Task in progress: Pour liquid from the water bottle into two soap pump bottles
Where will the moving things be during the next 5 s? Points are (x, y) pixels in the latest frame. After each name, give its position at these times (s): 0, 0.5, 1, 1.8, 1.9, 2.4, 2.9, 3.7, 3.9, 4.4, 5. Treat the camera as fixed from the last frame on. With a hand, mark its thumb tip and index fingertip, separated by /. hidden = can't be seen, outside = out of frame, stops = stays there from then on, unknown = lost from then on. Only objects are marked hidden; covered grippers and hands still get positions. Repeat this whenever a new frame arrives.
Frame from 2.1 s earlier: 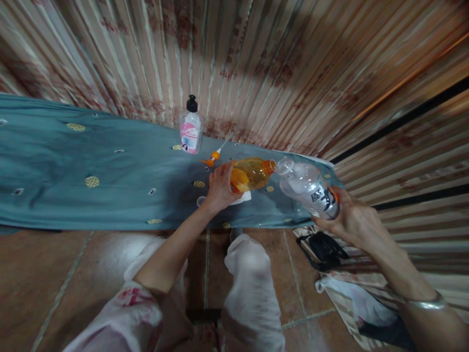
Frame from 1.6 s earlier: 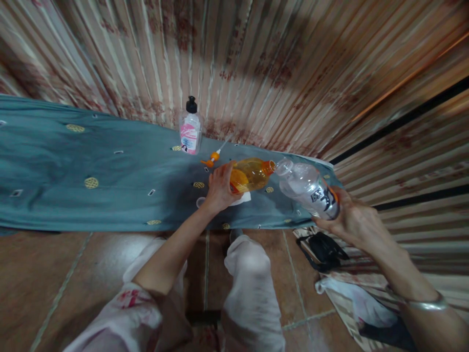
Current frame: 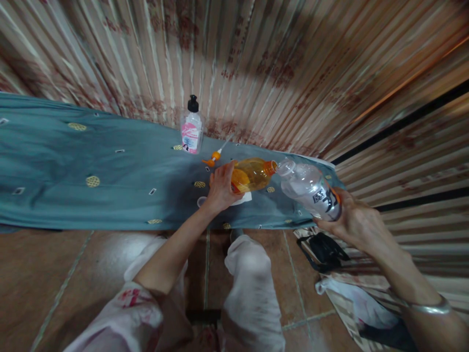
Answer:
orange translucent soap bottle: (252, 175) (251, 174) (244, 171) (228, 164) (228, 165) (226, 164) (226, 167) (226, 167) (226, 167) (226, 167) (225, 163)
large clear plastic water bottle: (311, 190) (307, 189) (287, 189) (278, 193) (278, 194) (273, 196) (271, 203) (251, 216) (253, 217) (280, 210) (295, 147)
left hand: (239, 192)/(236, 162) (239, 192)/(236, 162) (239, 190)/(232, 160) (234, 187)/(213, 151) (234, 189)/(210, 150) (234, 188)/(204, 149) (226, 187)/(198, 149) (265, 246)/(247, 203) (268, 247)/(252, 200) (252, 215)/(239, 173) (238, 183)/(206, 151)
right hand: (318, 216)/(329, 190) (311, 214)/(323, 191) (283, 213)/(297, 195) (258, 212)/(271, 205) (257, 213)/(270, 206) (250, 216)/(262, 207) (247, 223)/(260, 214) (259, 248)/(256, 223) (272, 240)/(246, 231) (287, 234)/(263, 221) (310, 174)/(287, 163)

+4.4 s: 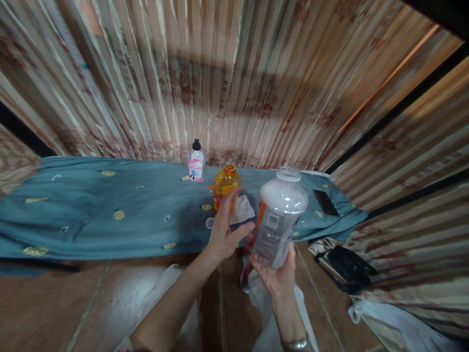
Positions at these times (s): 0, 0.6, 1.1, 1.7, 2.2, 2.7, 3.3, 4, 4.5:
orange translucent soap bottle: (227, 187) (227, 185) (234, 188) (238, 189) (241, 190) (240, 190) (240, 189) (245, 191) (245, 192)
large clear plastic water bottle: (278, 219) (280, 165) (278, 192) (281, 197) (289, 198) (292, 197) (296, 195) (298, 197) (301, 199)
left hand: (251, 222)/(237, 191) (240, 201)/(210, 178) (238, 203)/(220, 179) (238, 204)/(224, 179) (238, 205)/(226, 180) (238, 204)/(227, 180) (237, 205)/(227, 180) (239, 206)/(231, 180) (239, 207)/(232, 180)
right hand: (287, 238)/(265, 231) (296, 184)/(277, 179) (300, 201)/(288, 195) (306, 205)/(295, 199) (318, 205)/(306, 201) (319, 209)/(312, 199) (324, 208)/(317, 198) (331, 207)/(321, 200) (333, 207)/(324, 199)

